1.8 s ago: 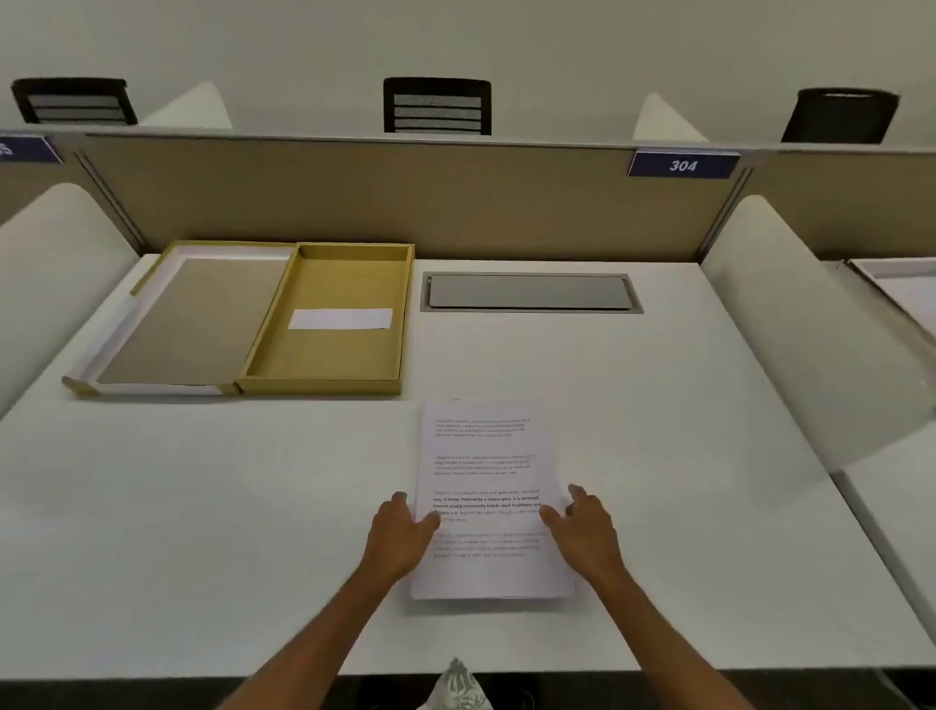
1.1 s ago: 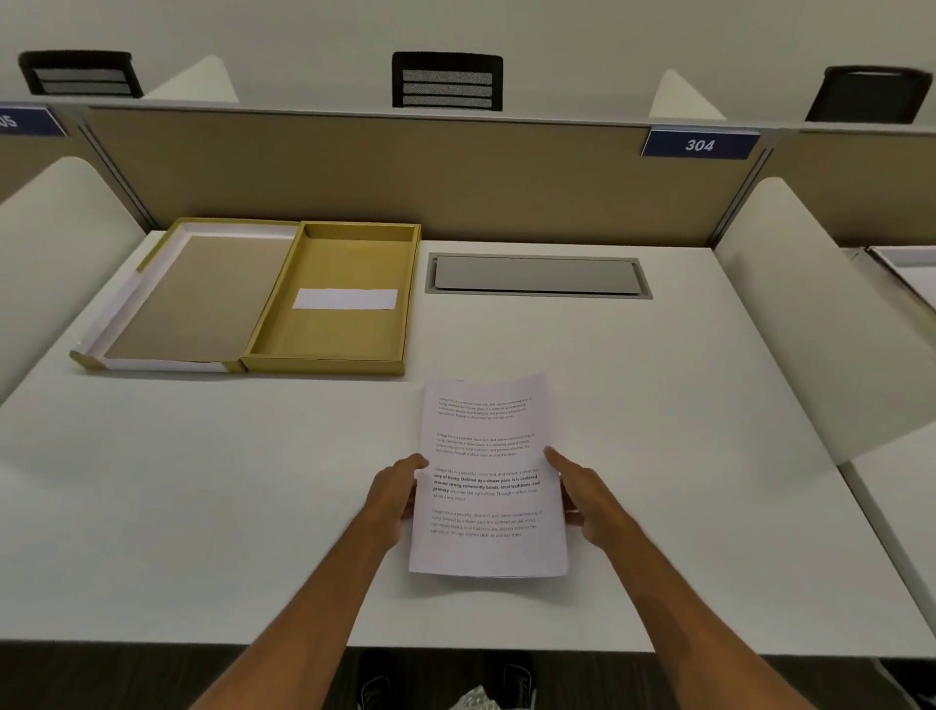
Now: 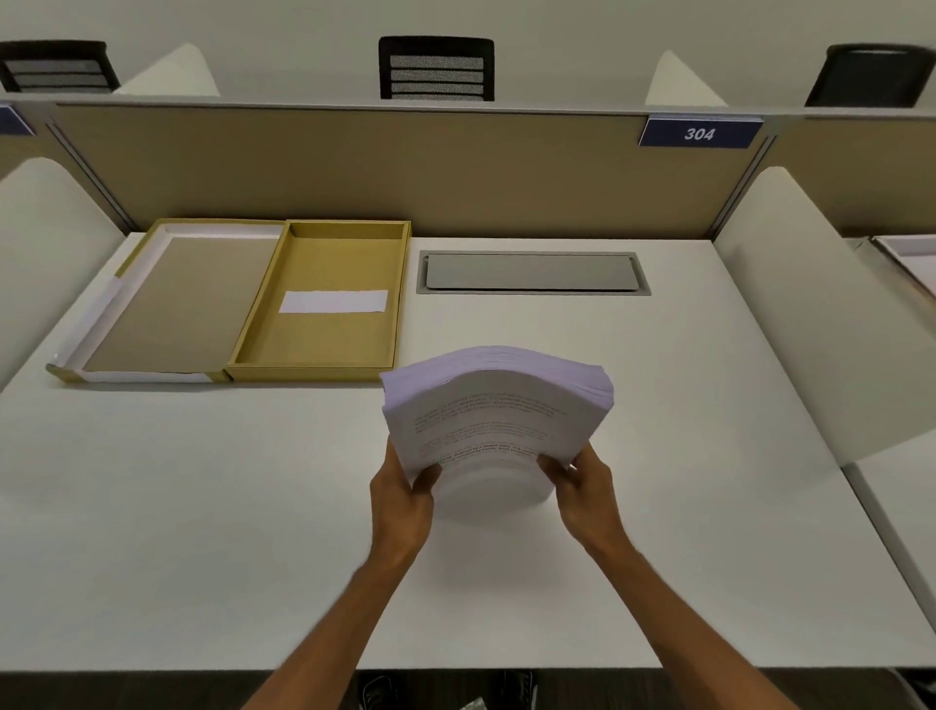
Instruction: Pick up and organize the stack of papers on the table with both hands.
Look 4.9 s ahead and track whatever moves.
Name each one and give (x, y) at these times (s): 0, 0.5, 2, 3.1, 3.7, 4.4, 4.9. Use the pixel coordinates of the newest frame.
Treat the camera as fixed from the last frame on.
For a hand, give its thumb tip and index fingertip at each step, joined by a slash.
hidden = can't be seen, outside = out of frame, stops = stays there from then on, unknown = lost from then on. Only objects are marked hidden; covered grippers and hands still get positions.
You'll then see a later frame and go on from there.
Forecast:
left hand: (434, 471)/(416, 430) (445, 468)/(416, 421) (424, 432)/(418, 405) (409, 473)/(418, 445) (433, 477)/(386, 414) (384, 380)/(413, 385) (394, 392)/(405, 397)
right hand: (546, 461)/(545, 429) (538, 467)/(548, 425) (562, 428)/(561, 398) (562, 466)/(554, 433) (547, 465)/(581, 410) (582, 376)/(568, 391) (547, 411)/(572, 382)

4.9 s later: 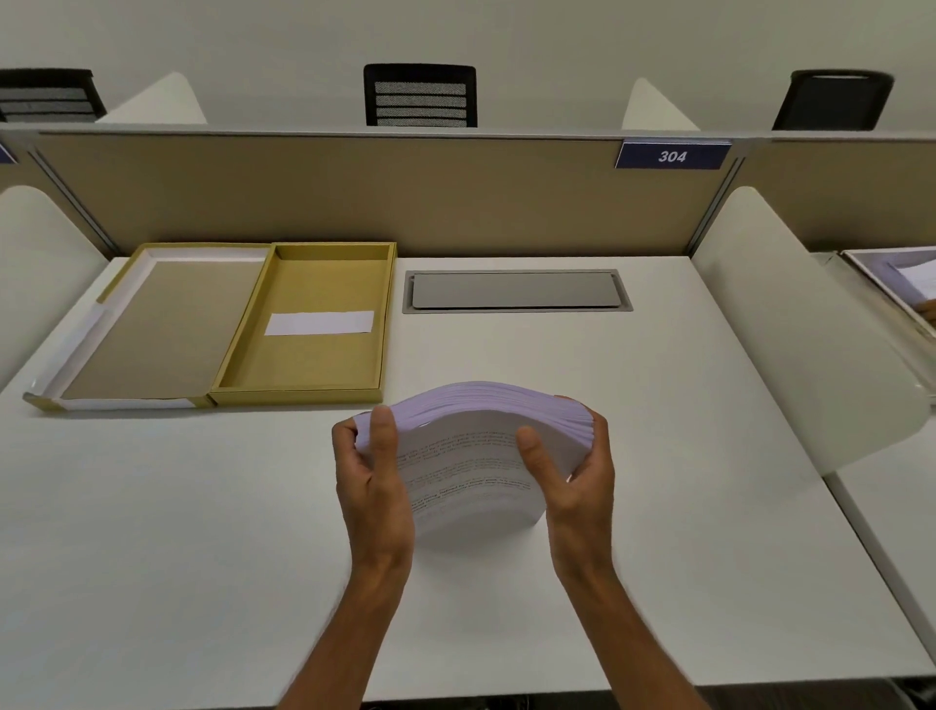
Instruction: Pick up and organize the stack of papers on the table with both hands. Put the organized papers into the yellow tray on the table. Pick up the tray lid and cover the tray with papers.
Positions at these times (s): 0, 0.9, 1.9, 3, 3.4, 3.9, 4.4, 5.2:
stack of printed white papers: (471, 455) (469, 452) (167, 325) (249, 258) (236, 251) (161, 243) stops
yellow tray lid with white panel: (159, 325) (159, 325) (159, 325) (159, 325) (159, 325) (159, 325) (151, 319) (276, 277)
left hand: (376, 417)/(388, 421) (397, 462)/(394, 447) (237, 359)/(235, 356) (278, 296)/(268, 295) (278, 283)/(265, 292) (168, 380)/(154, 402) (161, 389)/(139, 391) (226, 385)/(199, 364)
right hand: (527, 432)/(553, 401) (537, 445)/(528, 432) (358, 368)/(363, 360) (355, 297)/(366, 304) (348, 290)/(354, 298) (273, 361)/(286, 339) (234, 412)/(261, 379) (240, 408)/(263, 379)

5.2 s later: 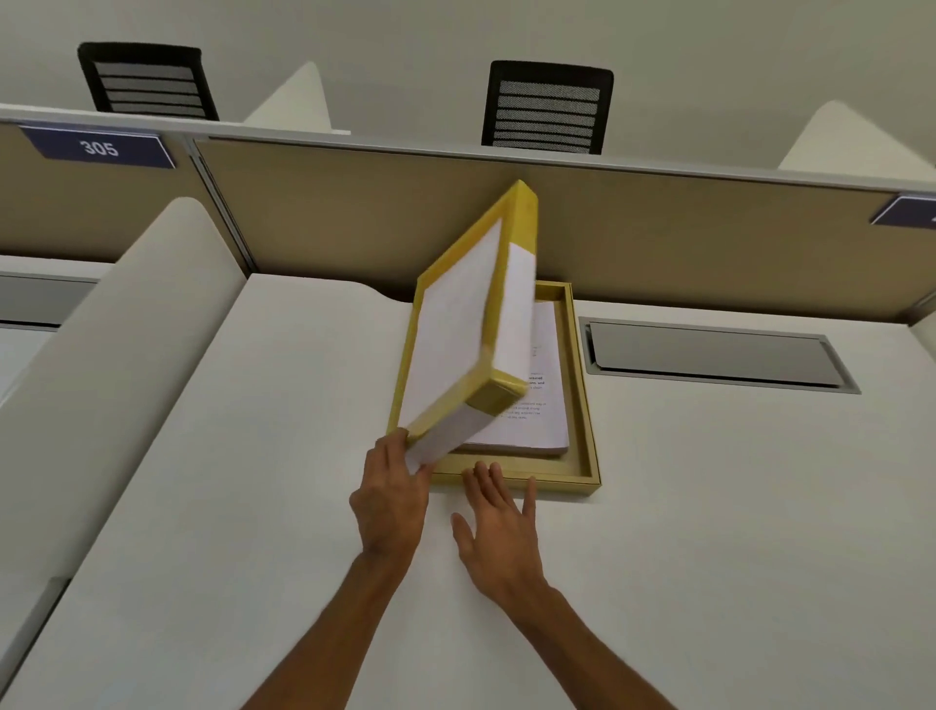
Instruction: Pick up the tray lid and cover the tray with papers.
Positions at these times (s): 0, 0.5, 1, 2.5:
yellow tray lid with white panel: (465, 328) (492, 357) (498, 367) (499, 385)
left hand: (434, 472)/(405, 444) (439, 477)/(429, 446) (443, 483)/(444, 448) (443, 389)/(431, 363)
right hand: (456, 506)/(470, 463) (600, 471)/(592, 438) (602, 432)/(604, 451) (572, 393)/(584, 367)

